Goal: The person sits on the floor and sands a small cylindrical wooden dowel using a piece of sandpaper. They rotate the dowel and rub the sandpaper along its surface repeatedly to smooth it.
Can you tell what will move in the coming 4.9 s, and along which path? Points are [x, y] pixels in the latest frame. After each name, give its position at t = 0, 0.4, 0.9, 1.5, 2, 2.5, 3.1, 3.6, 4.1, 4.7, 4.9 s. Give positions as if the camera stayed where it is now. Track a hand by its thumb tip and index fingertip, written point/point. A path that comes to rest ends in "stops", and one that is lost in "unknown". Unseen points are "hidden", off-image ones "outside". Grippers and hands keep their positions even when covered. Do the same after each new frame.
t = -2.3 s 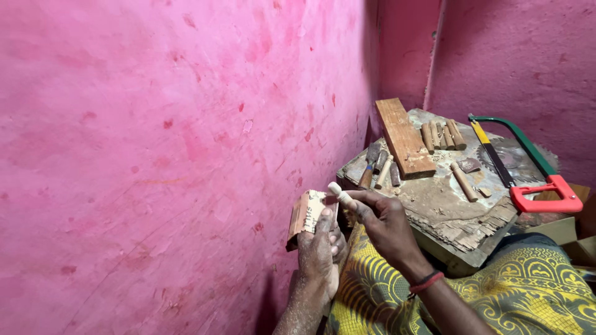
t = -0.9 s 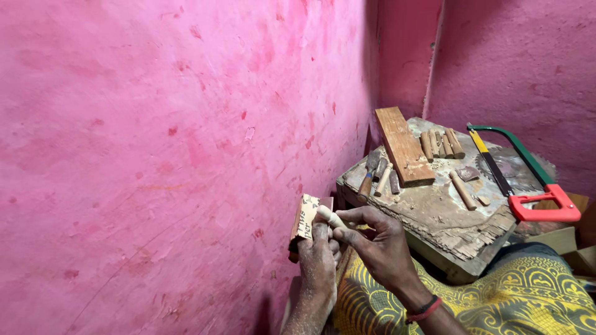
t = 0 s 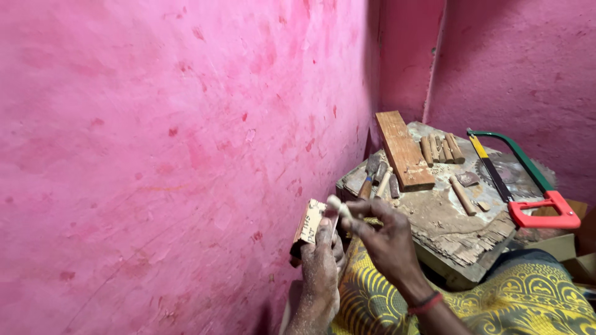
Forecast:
carved wooden dowel with rounded tip: [344, 211] [340, 226] [364, 227] [363, 234] [348, 229] [332, 233] [340, 225] [335, 230] [342, 219] [330, 223] [338, 222]
folded sheet of sandpaper: [313, 224] [308, 223] [317, 227] [313, 224] [308, 232] [304, 231] stops
left hand: [322, 222]/[334, 236] [321, 222]/[336, 218] [333, 224]/[343, 229] [332, 221]/[329, 217] [321, 224]/[329, 214] [312, 220]/[332, 236] [318, 219]/[331, 214] [312, 217]/[338, 233] [317, 223]/[326, 220] [310, 222]/[329, 226] [314, 220]/[334, 228]
right hand: [343, 226]/[342, 212] [344, 231]/[340, 217] [370, 213]/[356, 203] [366, 217]/[361, 220] [351, 231]/[344, 223] [339, 241]/[329, 229] [345, 233]/[338, 219] [344, 234]/[334, 223] [348, 225]/[337, 214] [341, 230]/[331, 223] [345, 228]/[335, 220]

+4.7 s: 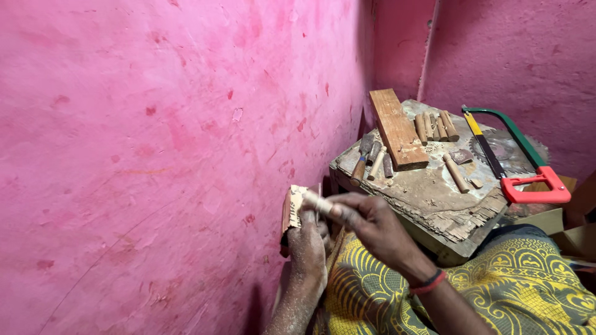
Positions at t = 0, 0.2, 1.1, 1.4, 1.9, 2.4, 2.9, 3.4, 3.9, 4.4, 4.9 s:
carved wooden dowel with rounded tip: [325, 207] [332, 206] [327, 201] [323, 209] [335, 196] [329, 210] [333, 197] [333, 208] [326, 211] [332, 198] [324, 208]
right hand: [336, 214]/[326, 207] [340, 211]/[330, 203] [335, 210]/[325, 200] [332, 217]/[324, 204] [338, 206]/[331, 190] [338, 216]/[324, 201] [343, 205]/[333, 191] [340, 214]/[325, 204] [337, 216]/[324, 207] [338, 206]/[331, 193] [331, 213]/[323, 200]

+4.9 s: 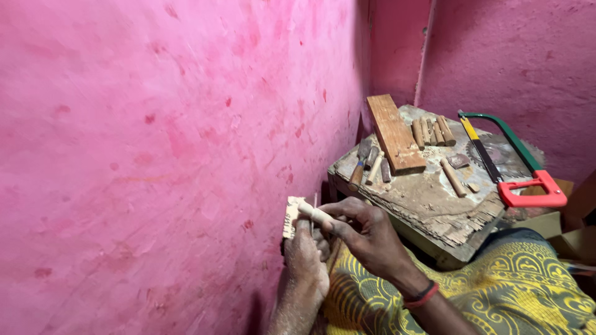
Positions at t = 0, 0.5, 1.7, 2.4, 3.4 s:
carved wooden dowel with rounded tip: [320, 217] [325, 207] [326, 207] [338, 203] [372, 222]
left hand: [302, 214]/[316, 220] [305, 217]/[318, 215] [306, 213]/[318, 220] [305, 212]/[318, 226] [314, 213]/[320, 218]
right hand: [327, 222]/[319, 209] [333, 217]/[326, 204] [329, 217]/[322, 202] [336, 211]/[332, 198] [371, 210]/[362, 207]

